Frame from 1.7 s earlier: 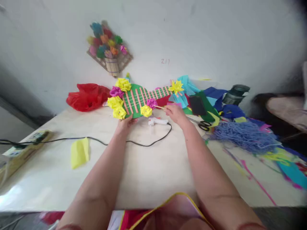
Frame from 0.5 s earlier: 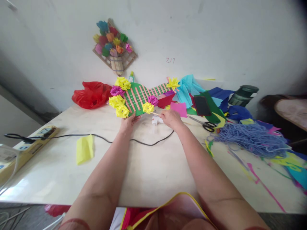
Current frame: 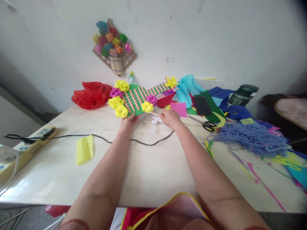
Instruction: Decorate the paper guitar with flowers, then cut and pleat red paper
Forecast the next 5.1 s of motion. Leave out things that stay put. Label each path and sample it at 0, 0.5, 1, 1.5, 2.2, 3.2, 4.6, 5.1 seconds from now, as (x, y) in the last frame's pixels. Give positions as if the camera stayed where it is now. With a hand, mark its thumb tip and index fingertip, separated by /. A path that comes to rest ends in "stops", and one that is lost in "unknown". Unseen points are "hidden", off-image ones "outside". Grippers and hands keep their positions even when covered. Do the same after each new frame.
thin wooden stick: (160, 115) (160, 115) (160, 115) (159, 115) (160, 115) (161, 114) (164, 104) (166, 108)
right hand: (160, 115)/(161, 116) (159, 114)/(160, 115) (159, 115)/(160, 115) (159, 114)/(159, 115) (160, 115)/(160, 115) (160, 114)/(161, 115) (163, 104)/(163, 105) (166, 108)/(166, 109)

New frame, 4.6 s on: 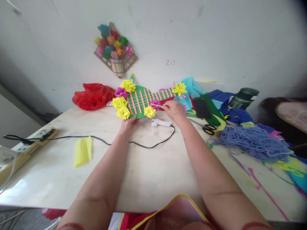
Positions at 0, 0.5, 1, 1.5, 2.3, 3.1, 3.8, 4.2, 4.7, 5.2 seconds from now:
thin wooden stick: (164, 107) (166, 110) (163, 114) (160, 114) (157, 114) (155, 114) hidden hidden hidden hidden
right hand: (163, 106)/(163, 108) (166, 110)/(166, 112) (162, 113)/(163, 115) (161, 113)/(161, 115) (158, 115)/(157, 116) (155, 116)/(153, 109) (155, 119)/(153, 108) (156, 119)/(153, 109) (155, 120)/(152, 108) (155, 118)/(154, 106)

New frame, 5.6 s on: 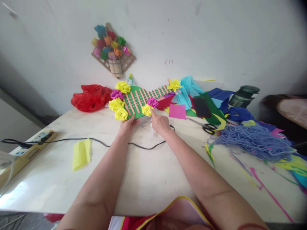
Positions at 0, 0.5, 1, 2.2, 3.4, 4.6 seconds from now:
right hand: (154, 119)/(152, 108) (155, 119)/(152, 107) (154, 120)/(151, 107) (159, 114)/(154, 107) (161, 111)/(158, 111) (163, 110)/(162, 112)

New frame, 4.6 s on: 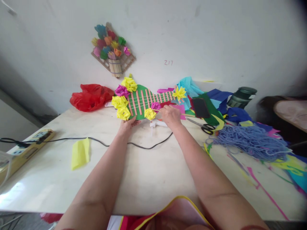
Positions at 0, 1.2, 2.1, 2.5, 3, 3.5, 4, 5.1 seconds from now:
thin wooden stick: (163, 114) (170, 114) hidden hidden hidden hidden hidden (163, 115)
right hand: (162, 110)/(161, 113) (160, 112)/(161, 113) (159, 117)/(153, 111) (158, 117)/(153, 110) (161, 117)/(153, 112) (158, 116)/(154, 109) (158, 114)/(158, 111) (159, 113)/(160, 115)

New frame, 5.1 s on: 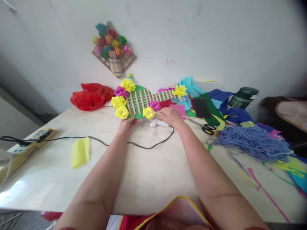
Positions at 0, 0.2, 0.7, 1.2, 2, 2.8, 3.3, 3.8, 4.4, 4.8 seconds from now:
green paper guitar with flowers: (145, 100) (144, 100) (141, 100) (140, 100) (144, 99) (148, 102) (152, 104) (156, 104) (159, 91) (164, 74)
thin wooden stick: (163, 114) (163, 114) (161, 116) (160, 116) (168, 107) (166, 105) (166, 96) (169, 95) (181, 90) (183, 92)
left hand: (135, 116)/(134, 114) (135, 116)/(134, 113) (134, 115)/(132, 113) (133, 115)/(132, 112) (135, 116)/(133, 112) (137, 117)/(136, 112) (138, 119)/(137, 116) (137, 117)/(136, 118) (129, 109)/(134, 111) (147, 110)/(149, 113)
right hand: (160, 113)/(160, 115) (158, 113)/(160, 115) (157, 116)/(157, 116) (157, 116)/(157, 116) (162, 106)/(166, 111) (167, 107)/(165, 105) (163, 96)/(166, 98) (163, 101)/(168, 102) (167, 91)/(172, 92) (173, 84)/(174, 87)

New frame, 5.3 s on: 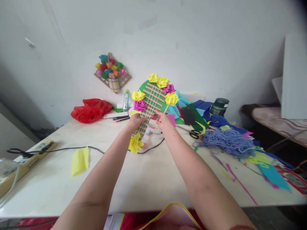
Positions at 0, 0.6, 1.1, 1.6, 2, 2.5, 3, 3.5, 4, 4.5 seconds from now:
green paper guitar with flowers: (153, 102) (151, 109) (146, 110) (151, 114) stops
thin wooden stick: (164, 114) (162, 120) (159, 123) (159, 122) (157, 118) (155, 121) (153, 123) (152, 126) stops
left hand: (149, 118)/(145, 118) (148, 128)/(141, 119) (135, 124)/(134, 118) (136, 123)/(137, 118) stops
right hand: (155, 110)/(156, 112) (153, 117)/(155, 118) (150, 118)/(150, 125) (155, 119)/(157, 125) (155, 118)/(153, 121) unknown

